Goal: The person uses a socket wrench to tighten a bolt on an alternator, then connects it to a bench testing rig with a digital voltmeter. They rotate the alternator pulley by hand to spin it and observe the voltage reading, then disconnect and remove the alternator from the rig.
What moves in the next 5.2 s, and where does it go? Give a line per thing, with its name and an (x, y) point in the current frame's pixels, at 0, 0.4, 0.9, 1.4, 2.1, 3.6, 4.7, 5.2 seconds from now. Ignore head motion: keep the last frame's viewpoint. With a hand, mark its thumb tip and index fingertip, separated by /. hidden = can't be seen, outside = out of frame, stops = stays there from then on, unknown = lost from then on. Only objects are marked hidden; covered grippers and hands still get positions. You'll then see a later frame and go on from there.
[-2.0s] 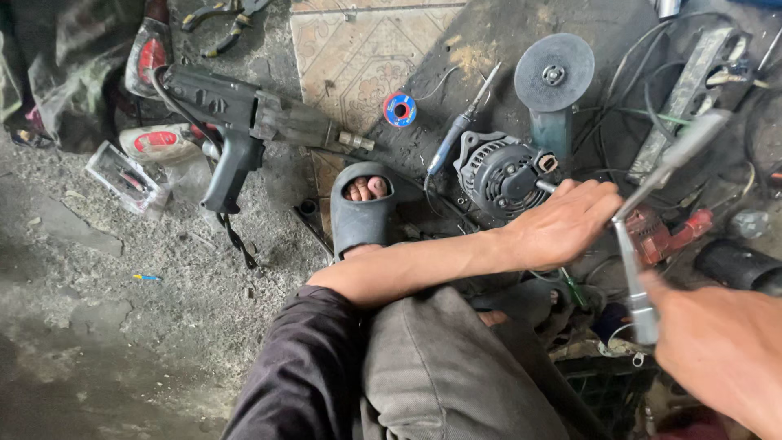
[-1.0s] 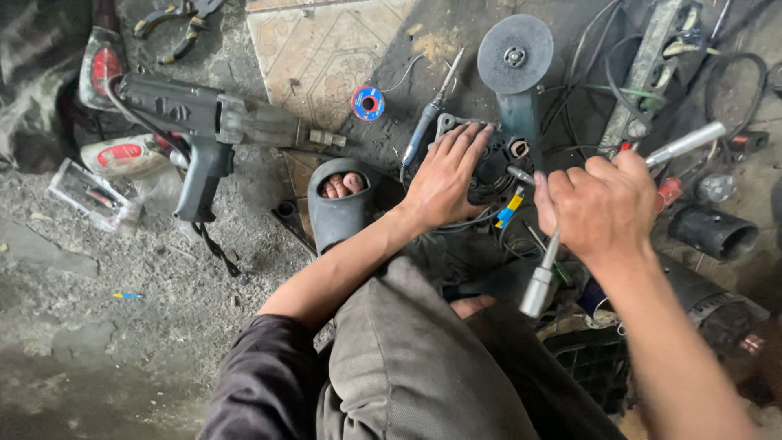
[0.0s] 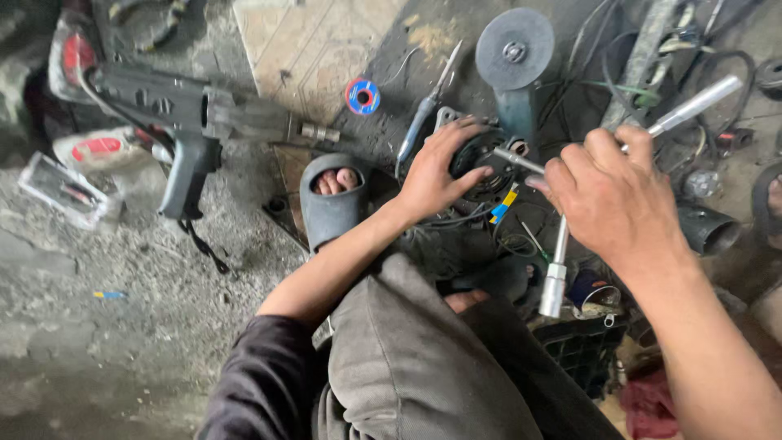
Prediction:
Y-shaped socket wrench: (580, 181) (567, 183) (570, 191) (558, 168) (571, 182) (598, 182) (565, 180) (574, 179)
left hand: (490, 176)/(485, 125) (486, 169)/(483, 144) (493, 181)/(499, 137) (541, 184)/(555, 158) (560, 191)/(566, 170) (478, 211)/(468, 123) (472, 210)/(488, 119) (477, 208)/(491, 122)
right hand: (537, 187)/(562, 177) (532, 189)/(554, 192) (525, 182)/(555, 161) (626, 244)/(621, 228) (563, 227)/(580, 158) (564, 152)/(584, 178) (519, 165)/(544, 170) (573, 134)/(571, 161)

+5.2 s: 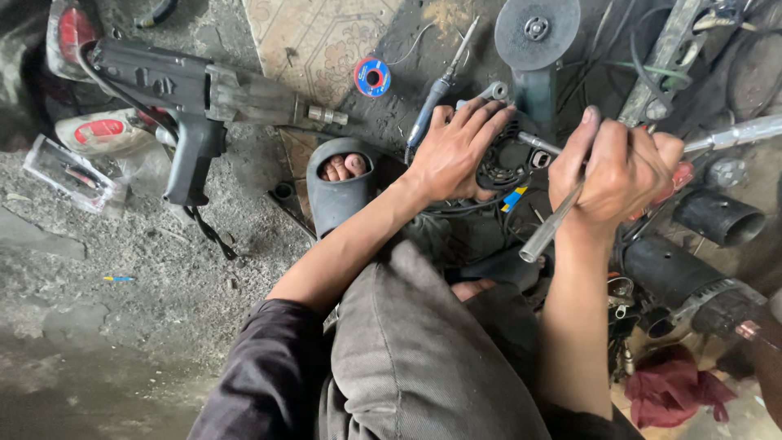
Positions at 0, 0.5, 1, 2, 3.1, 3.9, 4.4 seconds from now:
grey metal alternator: (499, 147) (501, 147) (501, 144) (495, 147) (480, 148) (491, 144) (491, 154)
Y-shaped socket wrench: (596, 169) (595, 166) (594, 165) (549, 201) (537, 210) (572, 175) (559, 180)
left hand: (490, 197)/(508, 105) (493, 199)/(507, 103) (489, 200)/(505, 107) (480, 200)/(495, 108) (554, 200)/(568, 178) (492, 201)/(472, 102) (489, 215)/(485, 111)
right hand: (598, 119)/(593, 149) (609, 114)/(596, 143) (602, 106)/(596, 138) (517, 197)/(528, 197) (545, 302)/(551, 273) (551, 175)/(557, 173) (531, 171)/(536, 174)

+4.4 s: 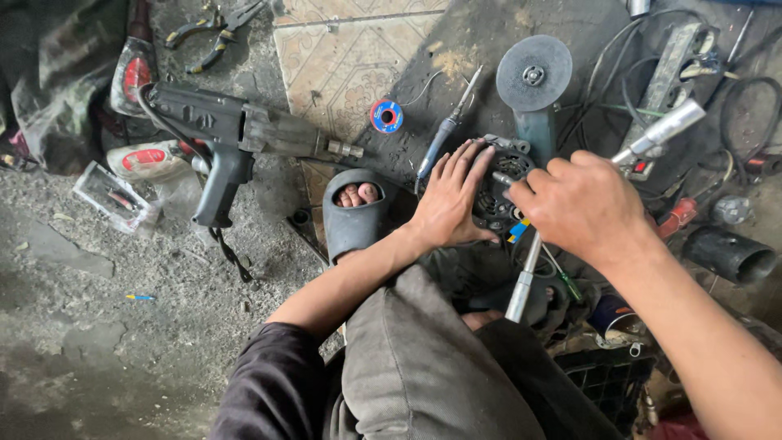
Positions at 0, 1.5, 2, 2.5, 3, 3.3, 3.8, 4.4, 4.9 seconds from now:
Y-shaped socket wrench: (556, 205) (594, 203) (586, 198) stops
left hand: (494, 241)/(487, 145) (509, 242)/(498, 144) (494, 235)/(506, 142) (491, 227)/(520, 148) (494, 228)/(519, 151) (494, 228)/(523, 158) stops
right hand: (530, 197)/(534, 200) (561, 202)/(576, 192) (566, 196)/(569, 189) (542, 183)/(561, 185) (573, 156)/(580, 162) (584, 158)/(586, 165) (597, 155)/(590, 157) stops

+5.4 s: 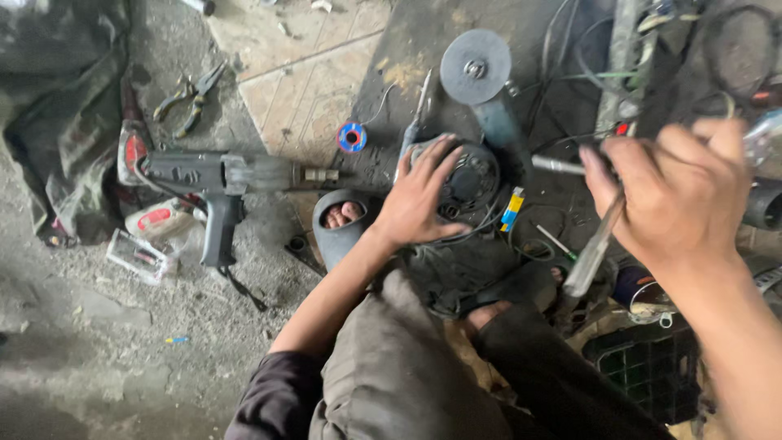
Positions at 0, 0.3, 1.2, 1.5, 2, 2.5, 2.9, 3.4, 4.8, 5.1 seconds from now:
grey metal alternator: (458, 181) (460, 181) (483, 207) (479, 205) (474, 207) (483, 230) (546, 219) (634, 236) hidden hidden
Y-shaped socket wrench: (635, 181) (575, 257) (581, 236) (581, 236) (581, 236) (581, 236) (581, 236) (581, 236) hidden hidden
left hand: (466, 226)/(453, 144) (424, 172)/(411, 143) (467, 230)/(463, 196) (468, 231)/(436, 170) (463, 216)/(437, 173) (506, 239)/(491, 165) (624, 246)/(626, 139) outside unknown
right hand: (588, 165)/(614, 163) (563, 246)/(574, 246) (503, 221)/(514, 199) (511, 223)/(516, 201) (526, 225)/(512, 225) (531, 226)/(491, 214) (550, 206)/(501, 195) (636, 223)/(559, 222) unknown

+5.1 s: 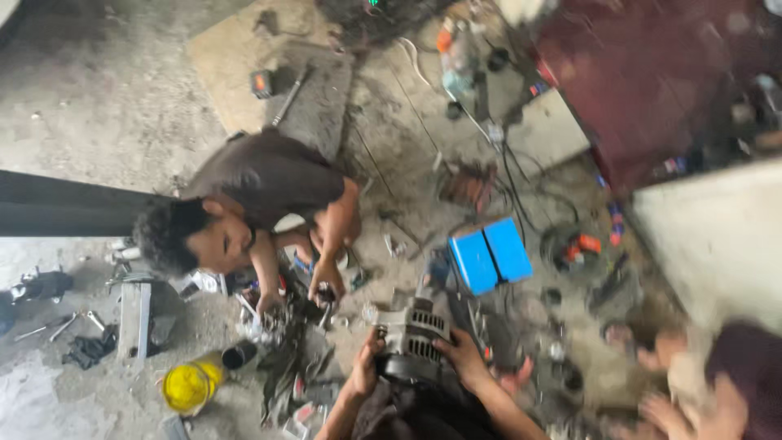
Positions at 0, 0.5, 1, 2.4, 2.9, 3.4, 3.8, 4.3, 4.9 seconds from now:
grey metal alternator: (413, 340) (445, 219) (401, 66) (370, 12) (400, 49) (390, 32) (391, 28) (395, 33) (394, 37)
left hand: (375, 344)/(383, 327) (409, 203)/(422, 192) (373, 45)/(380, 42) outside (388, 56)/(394, 49) (381, 46)/(381, 40) (385, 41)/(373, 29) (390, 46)/(381, 37) (385, 50)/(375, 44)
right hand: (434, 348)/(431, 333) (473, 219)/(463, 219) (422, 65)/(424, 59) (380, 19)/(391, 29) (395, 43)/(412, 42) (384, 28)/(401, 24) (386, 27)/(402, 22) (394, 35)/(410, 32) (394, 42)/(413, 41)

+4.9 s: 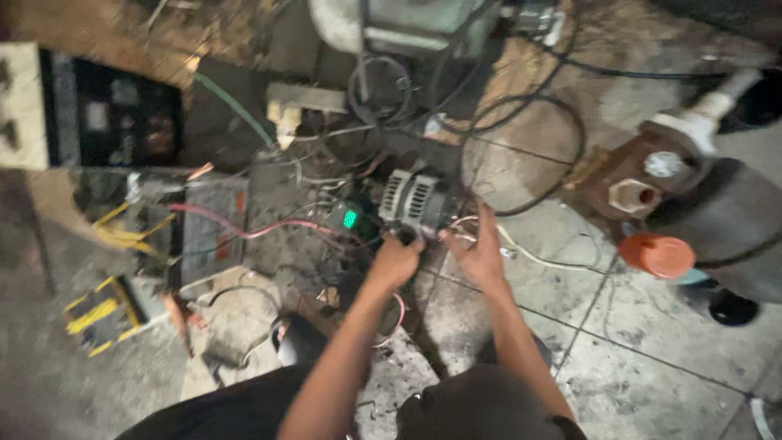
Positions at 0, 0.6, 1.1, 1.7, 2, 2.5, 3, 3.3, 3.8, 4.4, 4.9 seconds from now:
grey metal alternator: (418, 202) (405, 205) (412, 204) (405, 201) (406, 203) (408, 200) (411, 203) (425, 207) (416, 211) (430, 208) (444, 217)
left hand: (420, 236)/(385, 228) (319, 190)/(310, 173) (360, 190)/(372, 183) (374, 201)/(382, 185) (396, 193)/(388, 174) (406, 200)/(386, 158) (415, 207)/(412, 182) (425, 199)/(440, 173) (430, 252)/(395, 183) (423, 245)/(398, 173) (409, 246)/(438, 170)
right hand: (442, 232)/(474, 190) (402, 241)/(438, 175) (464, 241)/(494, 195) (410, 216)/(448, 172) (406, 221)/(442, 176) (403, 200)/(445, 178) (419, 189)/(453, 184) (421, 223)/(462, 216) (444, 224)/(456, 215) (419, 170)/(453, 179) (459, 193)/(478, 208)

